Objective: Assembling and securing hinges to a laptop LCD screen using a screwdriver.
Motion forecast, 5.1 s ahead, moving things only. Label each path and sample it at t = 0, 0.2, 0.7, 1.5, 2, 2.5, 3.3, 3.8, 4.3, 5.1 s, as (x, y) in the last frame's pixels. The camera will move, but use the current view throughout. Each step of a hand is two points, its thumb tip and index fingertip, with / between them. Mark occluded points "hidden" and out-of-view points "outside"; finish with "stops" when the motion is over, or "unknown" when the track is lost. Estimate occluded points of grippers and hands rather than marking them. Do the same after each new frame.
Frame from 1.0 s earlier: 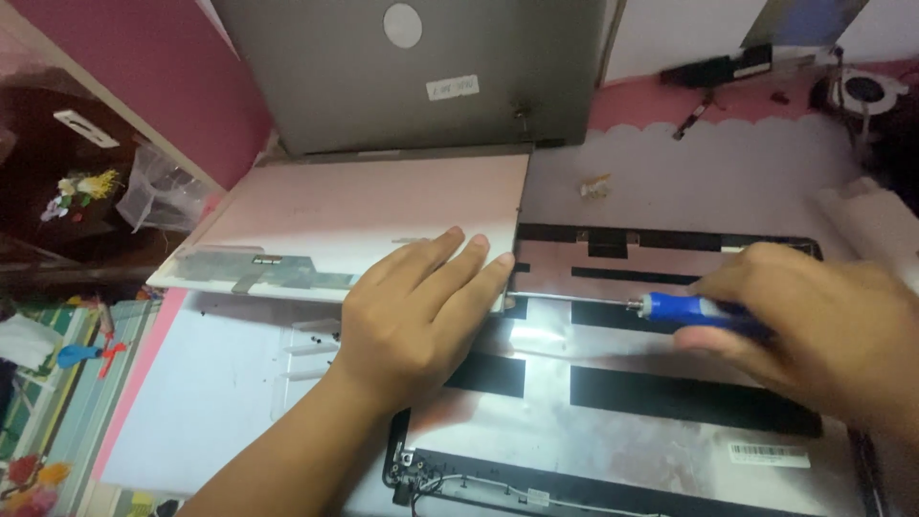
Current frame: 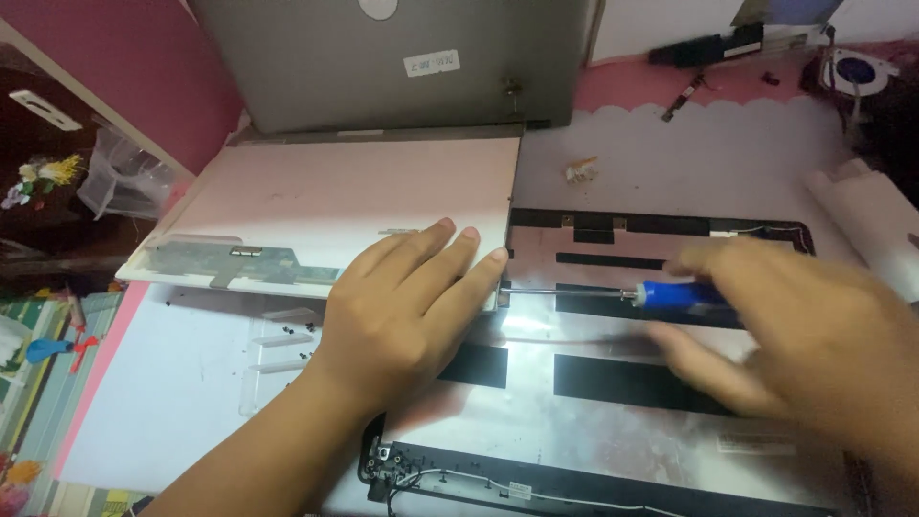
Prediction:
blue-handled screwdriver: (649, 294) (649, 296) (647, 308) (648, 310) (648, 307) (646, 304) (650, 318) (650, 315) (626, 307) (614, 320)
white-backed laptop LCD panel: (342, 211) (343, 212) (342, 211) (344, 211) (341, 213) (343, 213) (349, 215) (354, 216) (358, 220) (373, 229)
left hand: (480, 266)/(495, 263) (479, 259)/(496, 261) (474, 264)/(495, 260) (479, 267)/(498, 265) (478, 270)/(497, 267) (479, 272)/(499, 267) (487, 277)/(505, 273) (493, 277)/(508, 278) (508, 301)/(519, 286) (523, 425)/(528, 296)
right hand: (658, 338)/(686, 277) (664, 326)/(685, 277) (664, 338)/(683, 282) (650, 349)/(680, 279) (667, 338)/(661, 279) (666, 329)/(666, 291) (648, 343)/(654, 302) (630, 346)/(644, 306) (612, 343)/(633, 324) (631, 338)/(639, 320)

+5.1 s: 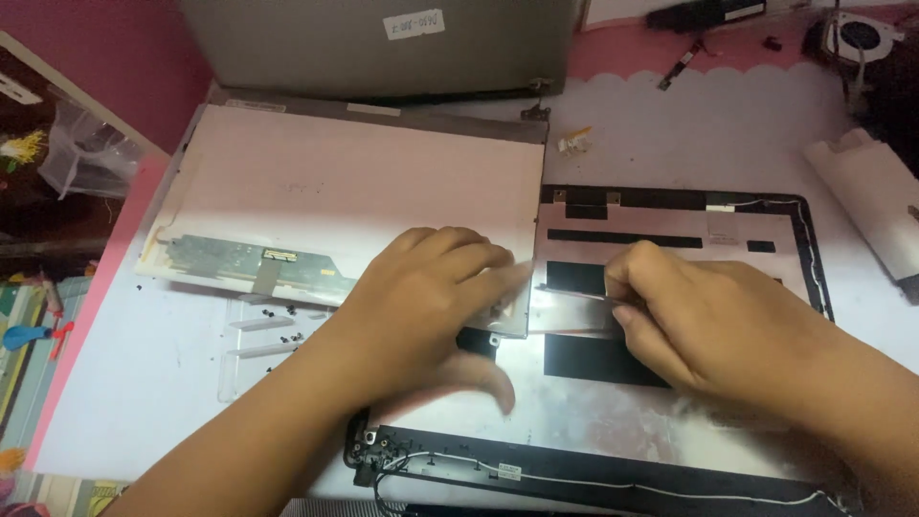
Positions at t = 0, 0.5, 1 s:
blue-handled screwdriver: (609, 299) (589, 313) (585, 315)
left hand: (515, 408)/(520, 275) (527, 329)/(540, 315) (521, 321)/(533, 322)
right hand: (626, 317)/(635, 298) (620, 327)/(615, 320) (616, 331)/(603, 328)

